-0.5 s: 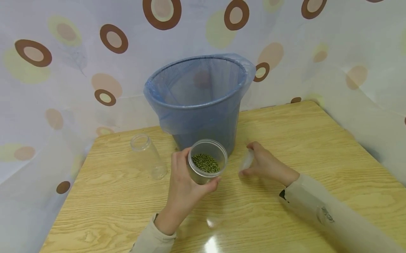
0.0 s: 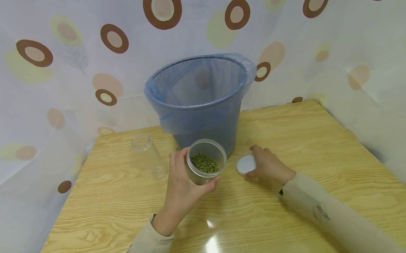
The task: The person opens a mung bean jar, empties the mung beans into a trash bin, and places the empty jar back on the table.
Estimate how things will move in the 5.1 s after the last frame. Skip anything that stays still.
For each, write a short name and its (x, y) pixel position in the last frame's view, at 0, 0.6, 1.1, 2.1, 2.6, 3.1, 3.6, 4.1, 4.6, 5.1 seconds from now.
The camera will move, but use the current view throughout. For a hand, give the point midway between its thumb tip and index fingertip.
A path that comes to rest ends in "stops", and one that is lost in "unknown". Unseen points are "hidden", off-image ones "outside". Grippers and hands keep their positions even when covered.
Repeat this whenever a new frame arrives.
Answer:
wide clear plastic jar: (205, 162) (197, 159) (172, 144) (143, 59) (144, 62) (145, 65) (145, 66) (145, 68) (144, 68) (142, 66)
left hand: (211, 163) (203, 161) (178, 138) (151, 65) (153, 66) (154, 68) (155, 69) (156, 71) (154, 71) (153, 69)
right hand: (251, 161) (252, 165) (248, 159) (237, 170) (236, 172) (234, 175) (232, 178) stops

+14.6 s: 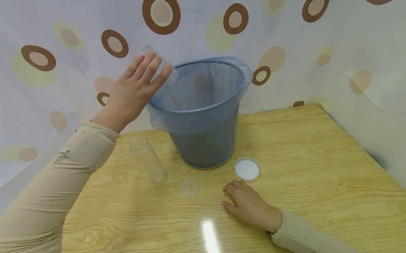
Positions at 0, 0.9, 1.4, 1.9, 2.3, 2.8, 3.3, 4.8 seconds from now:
wide clear plastic jar: (157, 72) (156, 71) (160, 73) (158, 69) (158, 71) (154, 82) (153, 96) (209, 174)
left hand: (163, 77) (163, 74) (166, 78) (164, 74) (162, 75) (157, 84) (157, 98) (212, 173)
right hand: (227, 194) (227, 195) (227, 195) (228, 195) (228, 196) (228, 195) (227, 196) (226, 179)

